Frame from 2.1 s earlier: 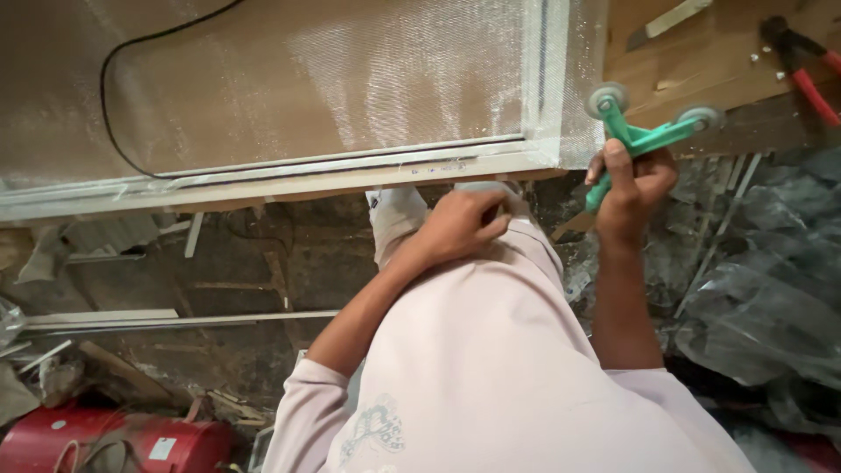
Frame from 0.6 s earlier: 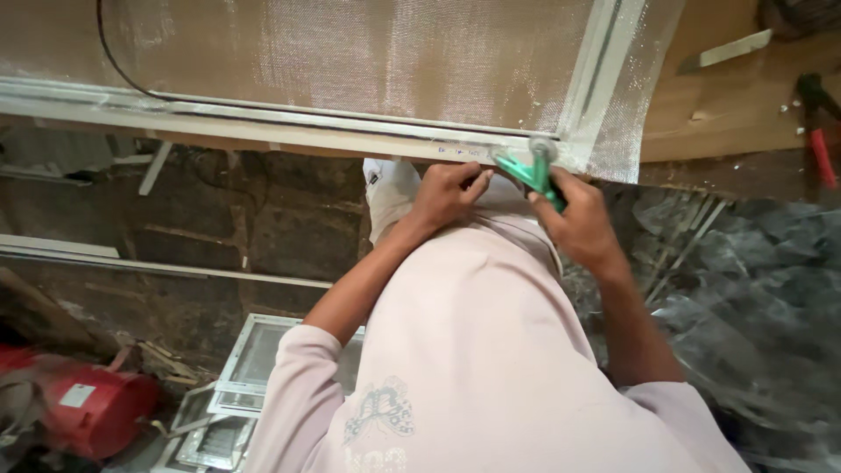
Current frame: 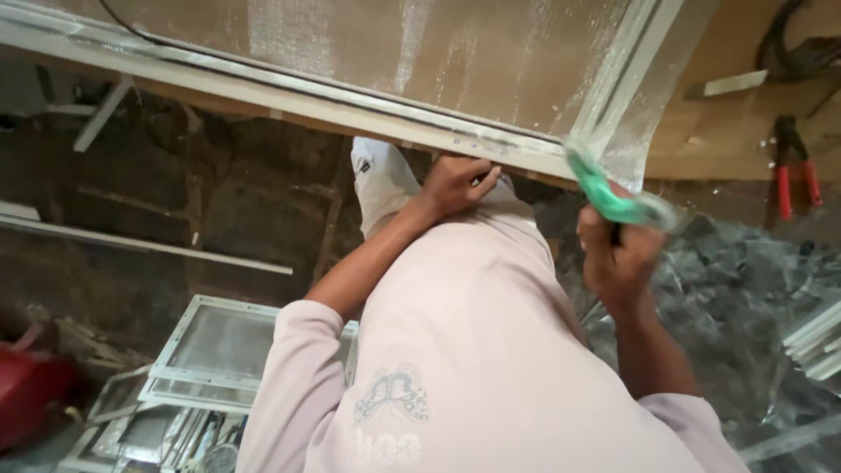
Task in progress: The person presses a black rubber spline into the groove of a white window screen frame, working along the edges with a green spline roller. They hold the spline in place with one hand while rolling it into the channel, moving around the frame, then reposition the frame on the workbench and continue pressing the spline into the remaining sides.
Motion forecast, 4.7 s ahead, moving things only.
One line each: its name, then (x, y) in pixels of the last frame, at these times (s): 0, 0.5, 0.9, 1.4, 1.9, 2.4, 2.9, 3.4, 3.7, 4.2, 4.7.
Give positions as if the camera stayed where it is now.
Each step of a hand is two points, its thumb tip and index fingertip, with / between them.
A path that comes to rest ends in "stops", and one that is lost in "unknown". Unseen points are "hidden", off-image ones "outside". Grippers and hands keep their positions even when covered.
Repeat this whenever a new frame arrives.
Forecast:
green spline roller: (612, 205) (603, 198) (549, 200) (586, 197) (596, 195) (640, 209) (625, 223) (640, 207) (647, 178) (632, 194) (607, 187)
left hand: (497, 173)/(487, 176) (498, 172)/(487, 174) (501, 171)/(489, 175) (503, 170)/(493, 174) (506, 186)/(501, 181) (514, 218)/(503, 213) (522, 237)/(517, 232) (546, 253)/(534, 243) (575, 244)/(565, 234) (539, 226)/(530, 220) (429, 145)/(424, 140)
right hand: (579, 216)/(587, 199) (577, 219)/(590, 191) (555, 232)/(566, 208) (580, 223)/(587, 207) (583, 221)/(592, 205) (607, 228)/(611, 226) (594, 251)/(609, 237) (619, 236)/(632, 225) (631, 193)/(636, 198) (620, 212)/(608, 210) (595, 203)/(593, 203)

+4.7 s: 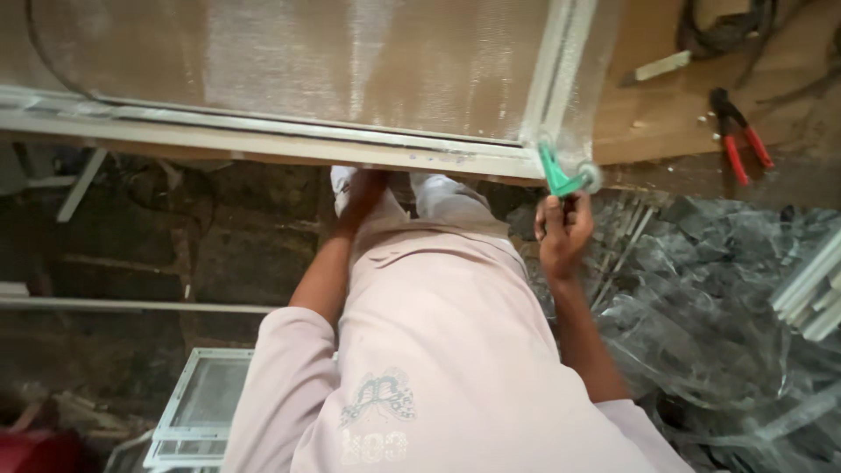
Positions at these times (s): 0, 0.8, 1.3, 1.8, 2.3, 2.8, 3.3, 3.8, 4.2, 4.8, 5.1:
green spline roller: (561, 181) (371, 182) (330, 257) (310, 196) (198, 80) (194, 91) (196, 99) (157, 89) (229, 102) (168, 91) (321, 114)
black rubber spline: (53, 71) (53, 71) (53, 71) outside outside outside outside outside outside outside outside
left hand: (392, 167)/(387, 162) (230, 218)/(231, 216) (73, 104)/(43, 88) (60, 36)/(49, 32) outside (21, 43)/(30, 56) (25, 51)/(40, 65) (28, 52)/(29, 55) (32, 63)/(31, 65) (32, 64)/(28, 65) (39, 65)/(35, 63)
right hand: (553, 198)/(552, 198) (378, 195)/(385, 194) (327, 275)/(334, 259) (299, 213)/(299, 199) (206, 98)/(225, 88) (198, 105)/(214, 81) (198, 110)/(215, 87) (166, 106)/(172, 76) (232, 115)/(246, 92) (177, 107)/(181, 73) (324, 127)/(337, 104)

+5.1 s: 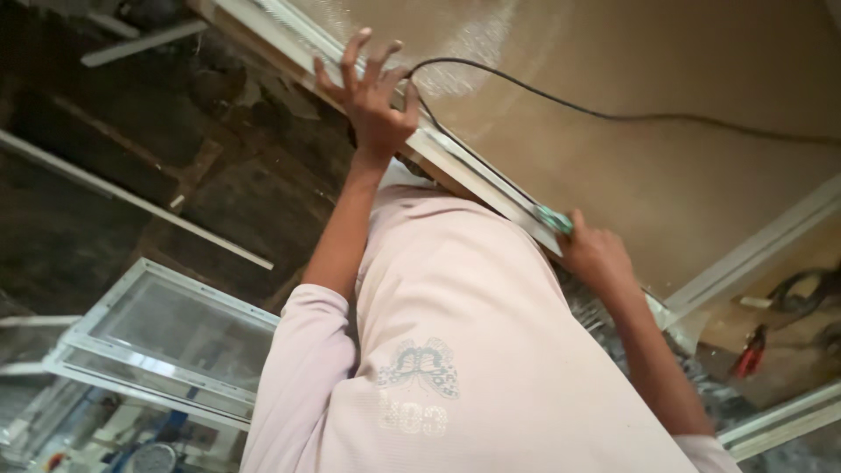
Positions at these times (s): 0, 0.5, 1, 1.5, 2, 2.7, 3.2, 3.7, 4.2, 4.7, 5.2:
green spline roller: (556, 221) (624, 216) (464, 120) (466, 127) (466, 126) (442, 101) (445, 96) (384, 33) (390, 31) outside outside
black rubber spline: (440, 60) (478, 126) (452, 221) (451, 201) stops
left hand: (408, 79)/(407, 77) (436, 120)/(434, 108) (435, 202)/(439, 196) (404, 110)/(405, 130) (406, 112)/(407, 131) (372, 87)/(367, 100) (352, 66)/(347, 78) (316, 32)/(311, 43) outside/(271, 10) outside/(272, 7) outside
right hand: (557, 234)/(572, 222) (601, 212)/(603, 211) (459, 130)/(475, 118) (460, 140)/(478, 132) (462, 142)/(476, 131) (439, 117)/(451, 105) (441, 112)/(452, 98) (383, 51)/(396, 39) (385, 47)/(407, 41) outside outside

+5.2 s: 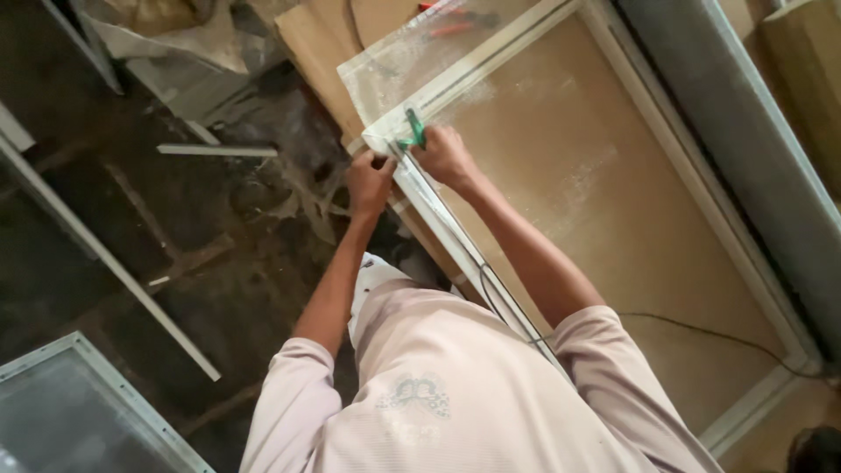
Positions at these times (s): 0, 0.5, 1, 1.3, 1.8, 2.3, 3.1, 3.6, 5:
green spline roller: (417, 137) (462, 137) (564, 286) (637, 289) (581, 269) (524, 236) (723, 144) (513, 279) (494, 294)
black rubber spline: (497, 311) (497, 311) (506, 264) (548, 204) (384, 95) (399, 124) (426, 151) (402, 150) (407, 158)
left hand: (398, 149)/(390, 152) (417, 190)/(402, 172) (490, 266)/(486, 255) (531, 197)/(531, 203) (389, 67)/(371, 58) (388, 79)/(356, 45) (399, 123)/(386, 135) (383, 122)/(381, 127) (377, 136)/(371, 137)
right hand: (403, 140)/(419, 142) (446, 138)/(449, 150) (555, 282)/(554, 275) (624, 275)/(628, 272) (571, 261)/(574, 254) (506, 239)/(527, 213) (684, 156)/(700, 143) (506, 285)/(506, 271) (498, 307)/(501, 295)

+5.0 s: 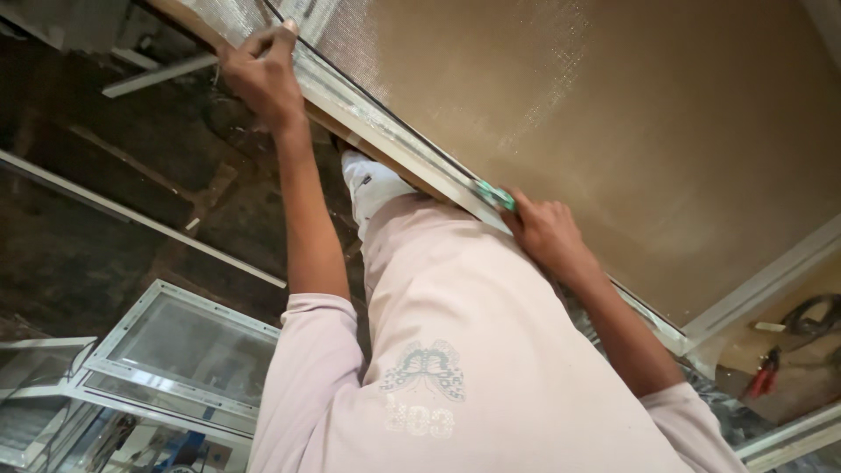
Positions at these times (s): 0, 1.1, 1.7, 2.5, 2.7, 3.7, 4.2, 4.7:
green spline roller: (497, 196) (423, 142) (396, 118) (424, 123) (367, 67) (488, 176) (650, 337) (687, 356)
black rubber spline: (328, 63) (325, 57) (328, 59) (336, 63) (334, 64) (320, 61) (304, 54) (286, 47)
left hand: (287, 27)/(281, 30) (290, 25)/(282, 30) (292, 27)/(287, 33) (299, 31)/(294, 38) (296, 28)/(289, 31) (248, 13)/outside unknown
right hand: (502, 211)/(506, 192) (444, 164)/(440, 141) (410, 139)/(408, 115) (424, 139)/(442, 134) (365, 86)/(386, 79) (487, 192)/(494, 172) (658, 354)/(657, 331) (686, 361)/(696, 346)

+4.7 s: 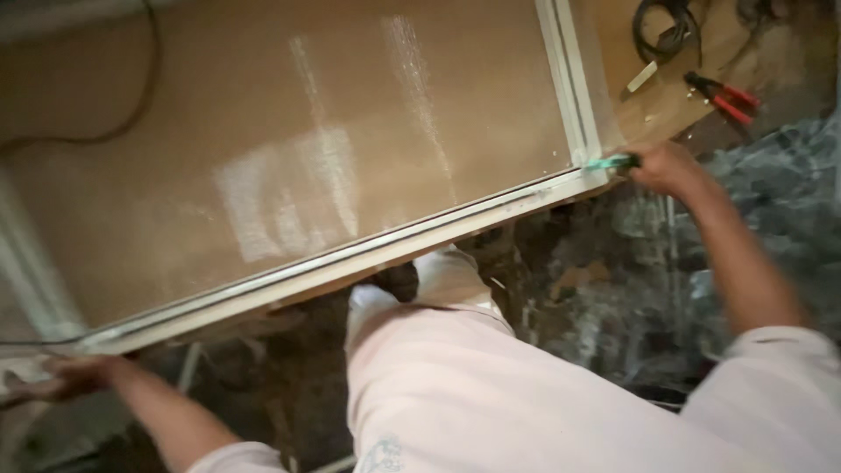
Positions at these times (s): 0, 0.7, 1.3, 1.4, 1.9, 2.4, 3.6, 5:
green spline roller: (612, 163) (512, 336) (391, 295) (395, 292) (494, 248) (433, 284) (250, 331) (13, 305)
black rubber spline: (53, 343) outside stops
left hand: outside outside (210, 380)/(154, 408) (278, 365)/(236, 376) (355, 306)/(348, 299) (431, 290)/(414, 271) (221, 356)/(229, 345) outside
right hand: (616, 167)/(608, 148) (480, 346)/(485, 332) (388, 303)/(381, 276) (393, 306)/(380, 277) (478, 261)/(465, 236) (422, 293)/(401, 276) (237, 364)/(242, 351) outside

